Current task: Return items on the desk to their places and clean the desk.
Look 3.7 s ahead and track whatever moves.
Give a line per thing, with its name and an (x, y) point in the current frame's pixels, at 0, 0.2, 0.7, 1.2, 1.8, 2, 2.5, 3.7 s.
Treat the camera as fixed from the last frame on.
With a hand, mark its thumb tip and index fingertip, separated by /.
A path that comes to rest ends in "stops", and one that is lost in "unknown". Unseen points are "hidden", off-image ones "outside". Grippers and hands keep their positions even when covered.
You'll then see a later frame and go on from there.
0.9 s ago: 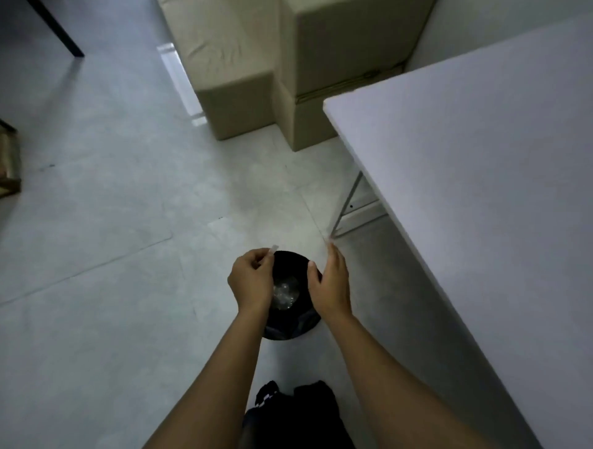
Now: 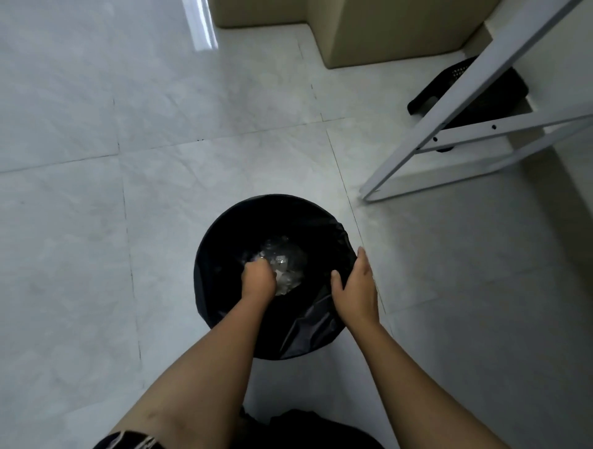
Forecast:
left hand: (270, 272)/(266, 271) (253, 244)/(253, 239) unknown
right hand: (337, 268)/(364, 245) (335, 254)/(373, 227) unknown

